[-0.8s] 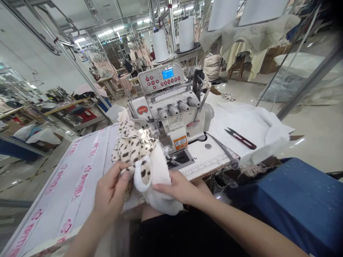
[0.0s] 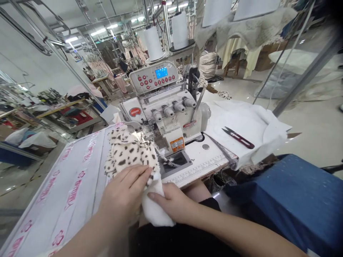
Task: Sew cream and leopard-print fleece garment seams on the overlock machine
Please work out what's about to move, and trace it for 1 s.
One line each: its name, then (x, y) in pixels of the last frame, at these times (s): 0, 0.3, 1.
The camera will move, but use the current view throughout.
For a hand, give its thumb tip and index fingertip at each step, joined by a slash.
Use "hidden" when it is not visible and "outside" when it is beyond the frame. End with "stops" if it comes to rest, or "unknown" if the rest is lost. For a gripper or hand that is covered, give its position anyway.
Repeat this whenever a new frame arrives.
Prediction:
left hand: (140, 183)/(151, 172) (142, 174)/(152, 166) (146, 161)/(149, 154)
right hand: (150, 194)/(151, 201) (151, 184)/(152, 191) (150, 178)/(153, 186)

